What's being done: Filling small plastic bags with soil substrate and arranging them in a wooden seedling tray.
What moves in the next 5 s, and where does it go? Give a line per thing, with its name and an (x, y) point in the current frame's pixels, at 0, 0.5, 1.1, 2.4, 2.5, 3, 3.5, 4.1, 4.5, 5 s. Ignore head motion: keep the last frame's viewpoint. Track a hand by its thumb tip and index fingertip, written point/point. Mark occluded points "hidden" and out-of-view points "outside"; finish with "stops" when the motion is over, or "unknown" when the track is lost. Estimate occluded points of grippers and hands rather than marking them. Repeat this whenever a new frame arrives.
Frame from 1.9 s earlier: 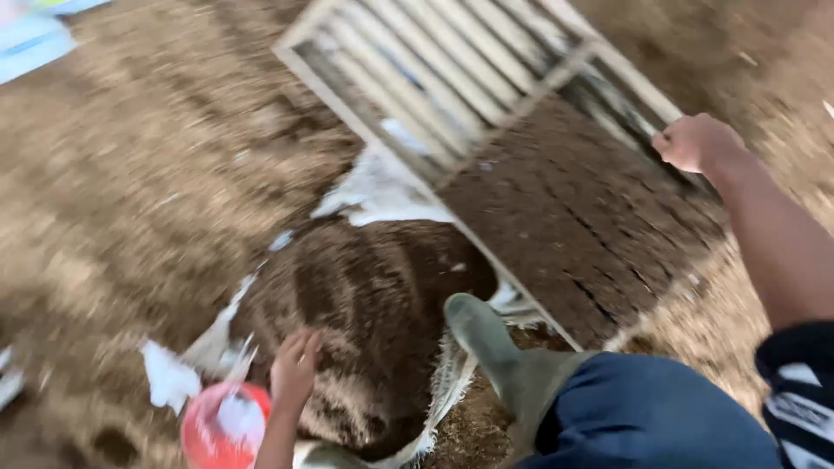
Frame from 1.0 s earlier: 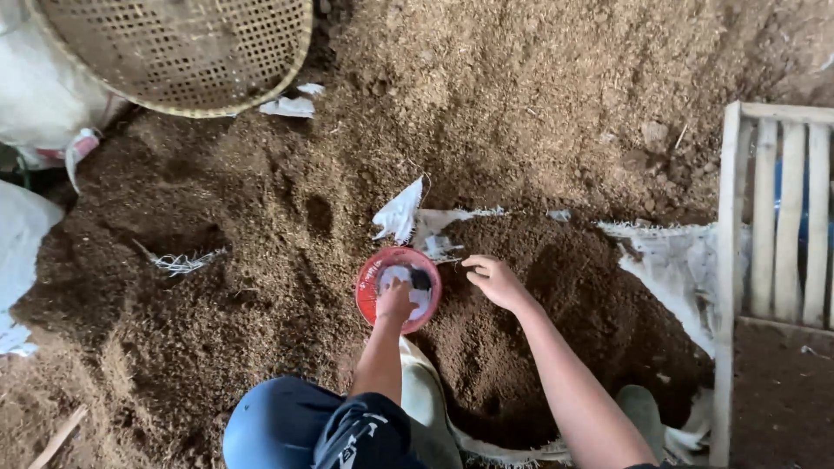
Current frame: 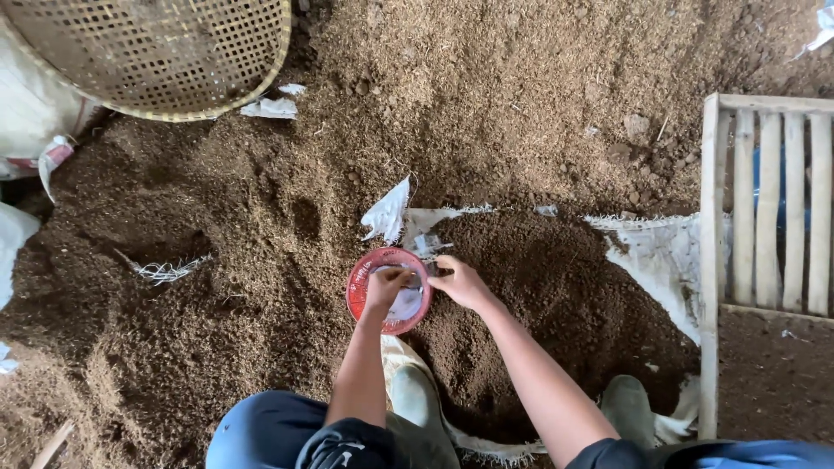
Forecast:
small clear plastic bag: (409, 278) (437, 282) (520, 265) (548, 248) (548, 248) (540, 247) (539, 244) (525, 248) (523, 256) (513, 268)
left hand: (412, 278)/(412, 275) (425, 281)/(426, 280) (516, 255)/(515, 255) (549, 260)/(546, 248) (548, 257)/(542, 246) (528, 252)/(527, 250) (522, 255)/(534, 248) (519, 250)/(521, 246) (519, 250)/(524, 245) (510, 270)/(512, 269)
right hand: (425, 281)/(434, 263) (443, 279)/(443, 278) (536, 261)/(539, 255) (554, 251)/(550, 245) (554, 251)/(550, 246) (549, 251)/(547, 249) (543, 256)/(542, 253) (522, 263)/(526, 261) (520, 253)/(520, 254) (486, 321)/(505, 292)

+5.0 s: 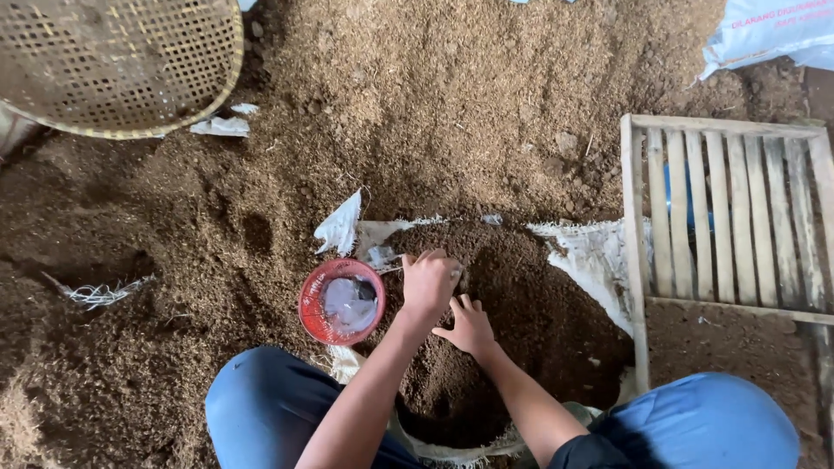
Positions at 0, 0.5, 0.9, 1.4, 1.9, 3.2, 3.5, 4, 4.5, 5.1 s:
small clear plastic bag: (456, 274) (461, 275) (470, 275) (469, 273) (460, 273) (468, 282) (473, 283) (461, 278) stops
left hand: (454, 276)/(455, 275) (447, 280)/(452, 284) (456, 285)/(458, 289) (451, 287)/(453, 286) (450, 278)/(448, 282) (449, 280)/(456, 288) (454, 284)/(460, 292) (439, 278)/(446, 289) stops
right hand: (435, 330)/(452, 302) (488, 251)/(486, 268) (498, 217)/(484, 249) (497, 224)/(488, 245) (445, 274)/(453, 261) (516, 229)/(504, 254) (520, 224)/(504, 252) (456, 273)/(459, 257) (449, 272)/(452, 270) (475, 270)/(471, 260)

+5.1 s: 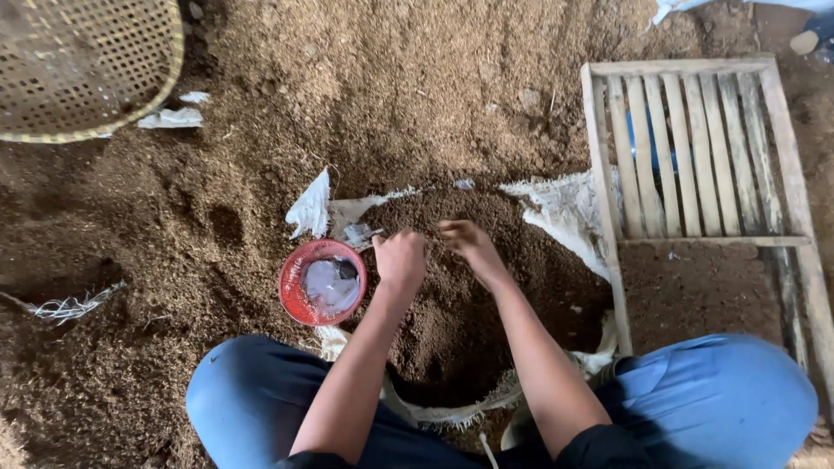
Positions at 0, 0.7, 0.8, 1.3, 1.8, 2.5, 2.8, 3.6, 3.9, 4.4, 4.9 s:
small clear plastic bag: (427, 248) (435, 253) (433, 252) (438, 252) (436, 252) (430, 255) (434, 254) (444, 256) (442, 255) (438, 251) (447, 250)
left hand: (416, 248)/(415, 256) (428, 263)/(435, 255) (427, 262)/(433, 253) (432, 261)/(439, 250) (432, 261)/(437, 250) (425, 265)/(429, 256) (420, 260)/(429, 257) (441, 267)/(439, 259) (439, 260)/(441, 260) (430, 260)/(431, 259) (436, 256)/(437, 260)
right hand: (444, 234)/(439, 225) (471, 304)/(493, 304) (469, 292)/(490, 292) (526, 270)/(536, 267) (488, 268)/(505, 259) (480, 210)/(472, 220) (484, 184)/(481, 199) (491, 166)/(483, 201) (494, 166)/(484, 200) (449, 240)/(443, 236) (446, 256)/(442, 245)

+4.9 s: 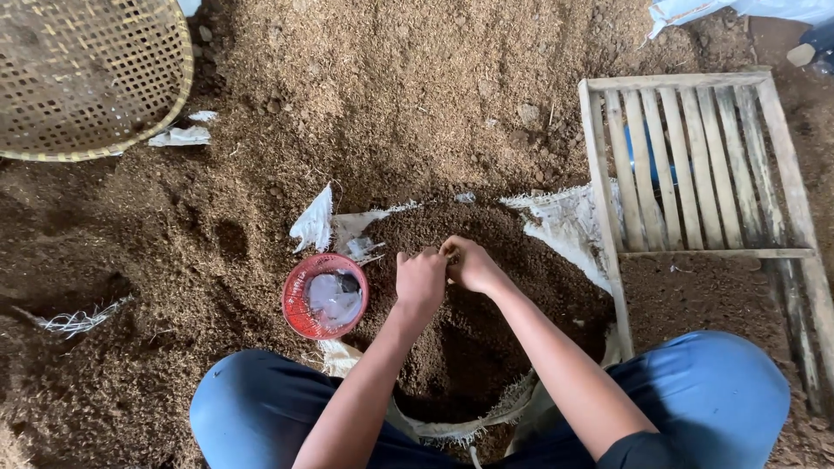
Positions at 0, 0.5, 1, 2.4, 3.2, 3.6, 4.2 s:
small clear plastic bag: (448, 264) (438, 272) (436, 269) (439, 267) (435, 253) stops
left hand: (437, 270)/(438, 274) (421, 275)/(429, 276) (425, 276)/(430, 275) (422, 268)/(433, 270) (426, 256)/(431, 244) (435, 258)/(436, 247) (431, 251)/(433, 248)
right hand: (447, 270)/(443, 259) (428, 296)/(442, 270) (442, 263)/(444, 284) (431, 271)/(438, 260) (437, 252)/(439, 249) (439, 251)/(442, 251) (437, 248)/(438, 243)

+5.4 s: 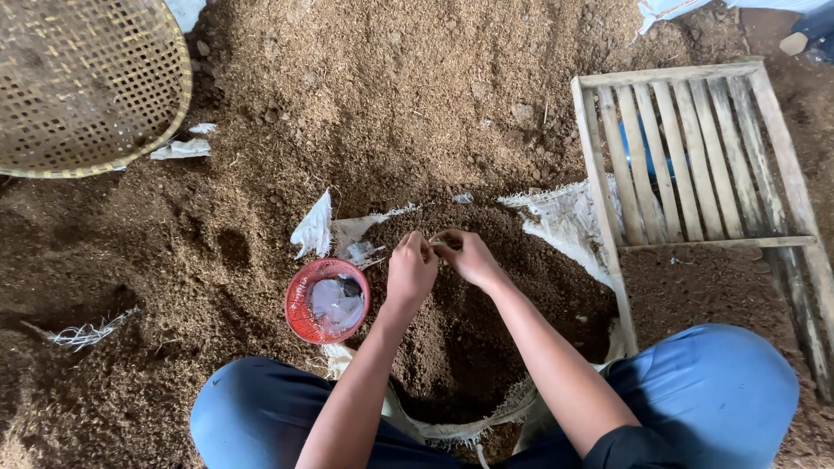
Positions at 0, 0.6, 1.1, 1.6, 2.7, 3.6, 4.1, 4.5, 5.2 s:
left hand: (427, 252)/(426, 255) (428, 248)/(428, 251) (430, 249)/(428, 251) (424, 247)/(423, 251) (453, 254)/(445, 233) (452, 254)/(444, 233) (448, 251)/(441, 230) (440, 245)/(434, 228) (446, 248)/(434, 231)
right hand: (436, 247)/(434, 243) (431, 246)/(429, 240) (435, 245)/(425, 241) (434, 249)/(445, 242) (454, 239)/(454, 231) (420, 332)/(433, 295) (448, 276)/(451, 276) (446, 239)/(453, 240) (434, 315)/(452, 286)

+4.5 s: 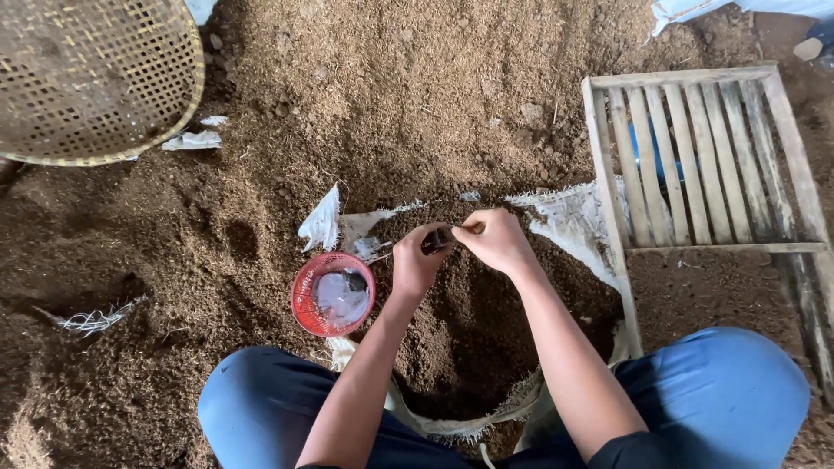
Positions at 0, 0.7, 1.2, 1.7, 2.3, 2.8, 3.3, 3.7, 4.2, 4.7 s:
small clear plastic bag: (438, 240) (440, 237) (447, 241) (462, 256) (465, 258) (464, 258) (452, 254) (446, 247) (446, 247) (453, 249)
left hand: (448, 241)/(441, 224) (454, 244)/(441, 226) (462, 249)/(452, 230) (473, 265)/(470, 246) (472, 268)/(472, 246) (470, 271)/(472, 245) (467, 262)/(461, 238) (461, 252)/(454, 230) (464, 251)/(455, 228) (466, 258)/(460, 234)
right hand: (453, 234)/(461, 236) (438, 311)/(457, 283) (473, 230)/(470, 256) (501, 171)/(497, 201) (505, 173)/(498, 208) (508, 174)/(504, 211) (477, 188)/(488, 223) (452, 240)/(480, 247) (451, 242)/(479, 247) (484, 188)/(485, 216)

